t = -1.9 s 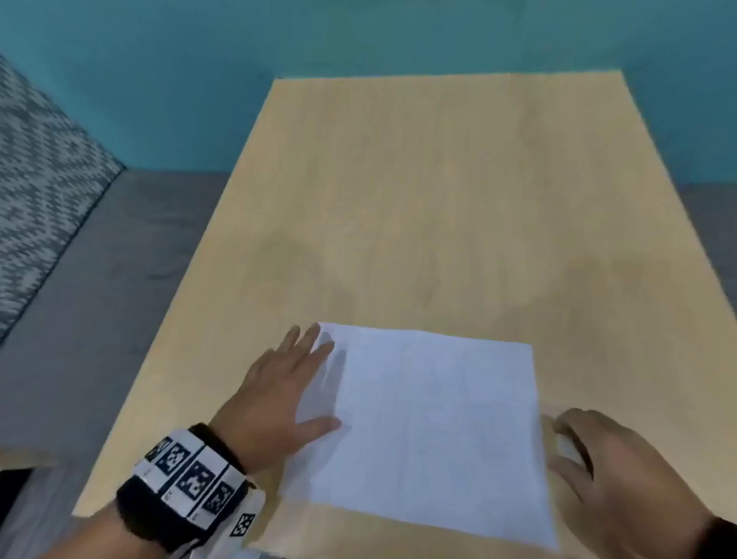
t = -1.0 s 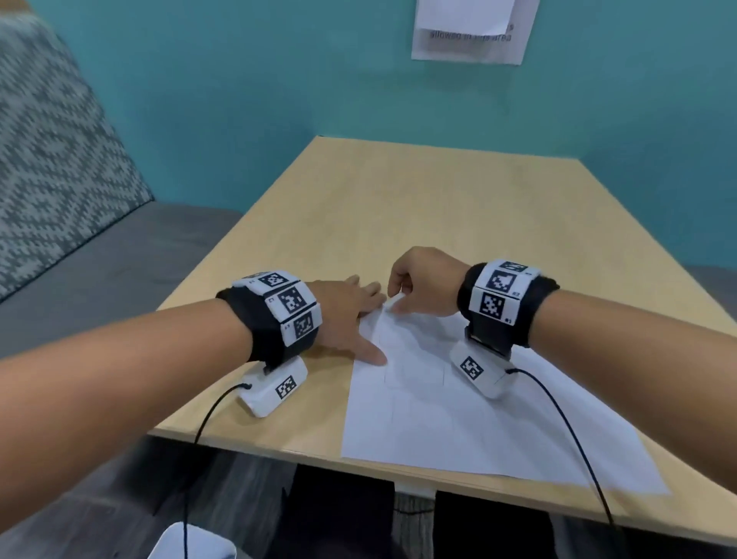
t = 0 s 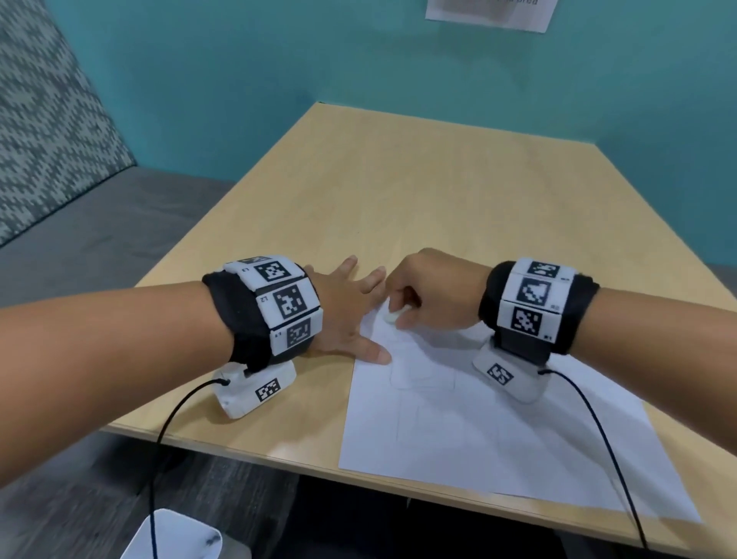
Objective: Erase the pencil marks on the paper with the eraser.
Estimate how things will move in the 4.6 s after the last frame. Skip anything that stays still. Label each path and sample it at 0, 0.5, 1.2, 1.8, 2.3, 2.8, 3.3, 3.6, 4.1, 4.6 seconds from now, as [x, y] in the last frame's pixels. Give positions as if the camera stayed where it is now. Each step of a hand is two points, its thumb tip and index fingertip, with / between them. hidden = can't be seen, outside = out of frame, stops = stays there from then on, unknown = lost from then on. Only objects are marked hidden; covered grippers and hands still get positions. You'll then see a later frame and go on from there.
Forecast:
small white eraser: [394, 313] [384, 338] [409, 308] [421, 303] [410, 316] [403, 334] [421, 303] [426, 303] [417, 325] [429, 300]
left hand: [388, 362]/[393, 290] [385, 365]/[392, 300] [384, 365]/[388, 286] [385, 365]/[386, 284] [400, 370]/[402, 301] [400, 368]/[399, 306] [400, 368]/[402, 288] stops
right hand: [394, 320]/[397, 314] [386, 346]/[389, 339] [411, 311]/[419, 310] [418, 309]/[418, 300] [409, 320]/[405, 313] [401, 338]/[403, 337] [425, 306]/[429, 304] [428, 303]/[434, 301] [419, 327]/[420, 323] [434, 299]/[436, 296]

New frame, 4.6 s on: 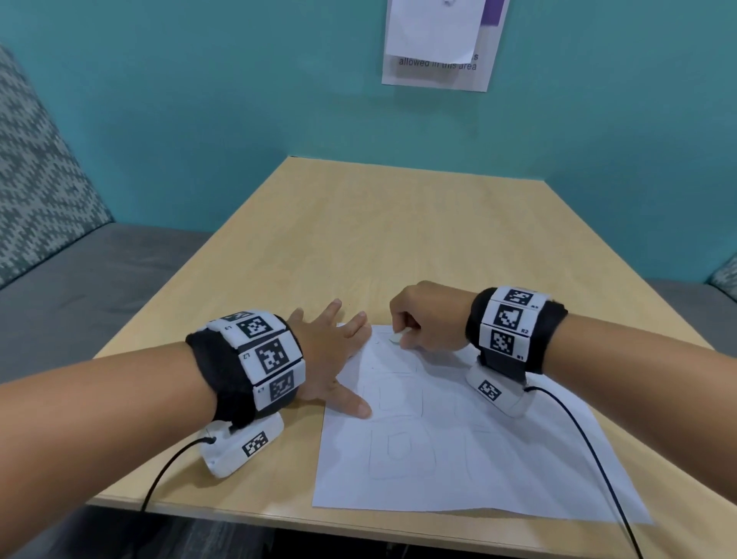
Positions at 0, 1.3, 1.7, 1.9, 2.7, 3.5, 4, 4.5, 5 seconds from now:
small white eraser: [397, 337] [390, 328] [391, 338] [391, 340] [399, 332] [398, 345] [403, 336] [388, 361] [395, 354]
left hand: [367, 413]/[369, 325] [383, 399]/[383, 319] [382, 399]/[382, 320] [381, 399]/[381, 322] [380, 400]/[381, 321] [395, 408]/[400, 328] [392, 409]/[394, 325] [394, 409]/[391, 335] [393, 409]/[393, 325]
right hand: [402, 336]/[403, 332] [394, 331]/[400, 332] [396, 335]/[398, 333] [396, 340]/[401, 338] [403, 335]/[405, 333] [398, 352]/[407, 343] [404, 342]/[406, 338] [395, 362]/[396, 360] [399, 356]/[401, 352]

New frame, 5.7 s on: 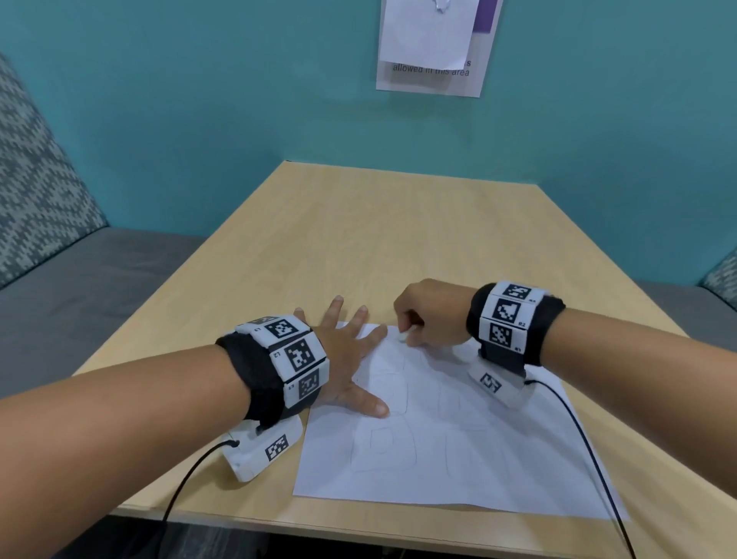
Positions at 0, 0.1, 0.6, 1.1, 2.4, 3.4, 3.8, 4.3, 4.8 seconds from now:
small white eraser: [404, 335] [407, 333] [409, 345] [401, 374] [403, 366] [413, 346] [397, 381] [401, 370] [391, 347]
left hand: [386, 414]/[384, 327] [384, 414]/[381, 325] [401, 407]/[399, 328] [402, 407]/[402, 329] [402, 405]/[400, 326] [401, 405]/[397, 325] [401, 405]/[401, 326] [401, 404]/[400, 325] [375, 422]/[367, 328]
right hand: [406, 339]/[406, 336] [410, 332]/[412, 331] [413, 348]/[413, 346] [406, 373]/[400, 371] [407, 367]/[407, 364] [416, 350]/[416, 349] [404, 380]/[407, 380] [409, 363]/[415, 368] [396, 330]/[399, 348]

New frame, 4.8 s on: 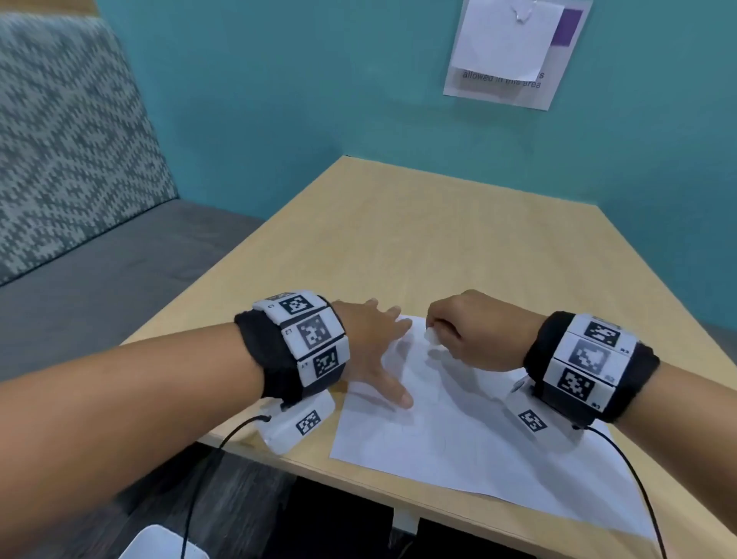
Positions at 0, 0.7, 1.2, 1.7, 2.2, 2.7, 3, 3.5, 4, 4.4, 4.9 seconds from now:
small white eraser: [433, 335] [402, 356] [393, 374] [404, 351] [412, 357] [403, 384] [409, 375] [431, 348] [423, 369] [441, 345] [430, 369]
white paper sheet with pencil marks: [480, 413] [473, 398] [471, 394] [471, 388] stops
left hand: [410, 401]/[410, 316] [392, 402]/[397, 332] [393, 401]/[402, 323] [394, 401]/[398, 323] [392, 402]/[397, 322] [393, 401]/[396, 320] [394, 400]/[396, 318] [408, 411]/[425, 334] [409, 411]/[424, 343] [408, 410]/[423, 327] [408, 410]/[427, 331]
right hand: [440, 321]/[440, 338] [404, 354]/[396, 351] [398, 373]/[398, 370] [406, 357]/[406, 352] [416, 358]/[414, 355] [408, 385]/[410, 383] [414, 376]/[414, 372] [431, 352]/[432, 346] [425, 373]/[424, 367] [442, 350]/[442, 344] [431, 371]/[430, 366]

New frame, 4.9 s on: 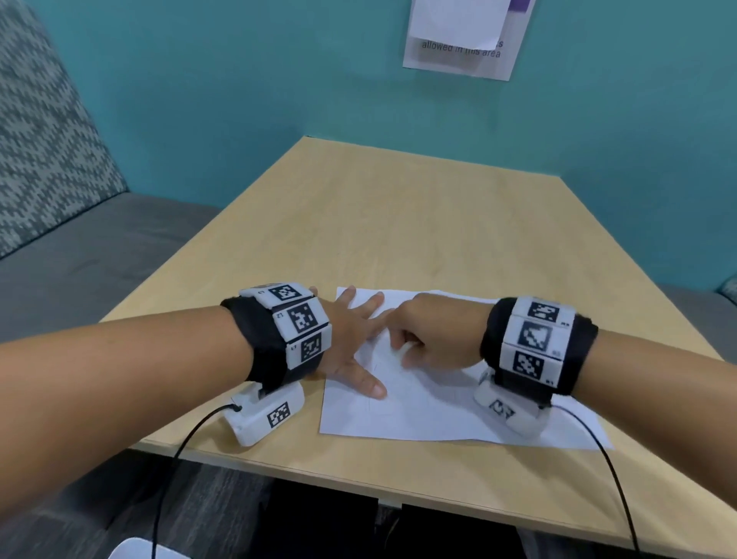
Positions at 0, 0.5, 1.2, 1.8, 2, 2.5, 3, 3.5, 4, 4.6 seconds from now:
small white eraser: [402, 352] [408, 341] [409, 347] [411, 346] [409, 356] [421, 331] [419, 356] [413, 364] [424, 336] [425, 350]
left hand: [382, 396]/[398, 314] [382, 395]/[392, 308] [398, 396]/[410, 330] [398, 400]/[413, 325] [395, 398]/[414, 323] [396, 398]/[412, 312] [394, 400]/[412, 314] [394, 398]/[412, 314] [393, 396]/[408, 312] [397, 395]/[404, 302]
right hand: [403, 354]/[402, 349] [408, 344]/[410, 339] [411, 350]/[407, 343] [413, 349]/[410, 344] [413, 359]/[414, 356] [423, 334]/[420, 329] [420, 358]/[419, 353] [413, 367]/[414, 360] [425, 340]/[428, 335] [423, 352]/[424, 347]

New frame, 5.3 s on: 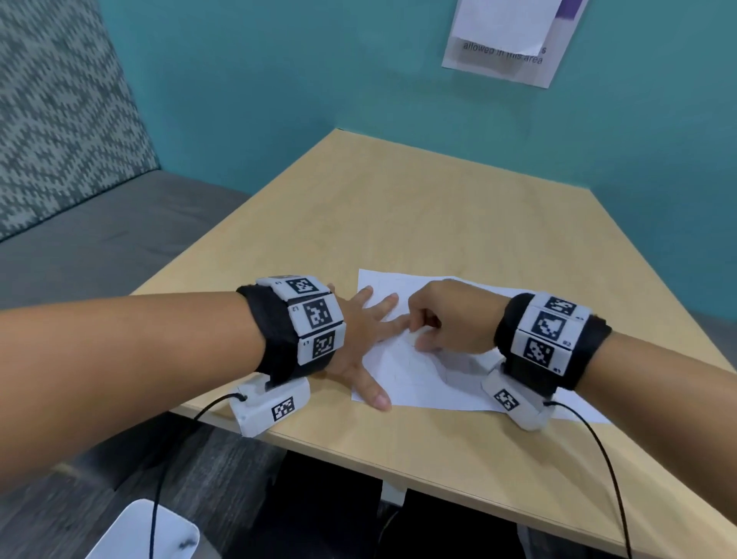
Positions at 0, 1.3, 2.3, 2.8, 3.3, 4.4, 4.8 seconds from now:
small white eraser: [417, 334] [406, 379] [422, 361] [416, 380] [435, 346] [421, 380] [446, 343]
left hand: [385, 408]/[413, 317] [384, 408]/[414, 320] [398, 401]/[425, 340] [397, 401]/[425, 348] [397, 399]/[432, 321] [393, 402]/[431, 330] [401, 403]/[434, 323]
right hand: [415, 341]/[417, 332] [409, 381]/[406, 379] [424, 363]/[420, 360] [422, 382]/[419, 384] [435, 350]/[432, 347] [429, 380]/[427, 383] [444, 347]/[444, 338]

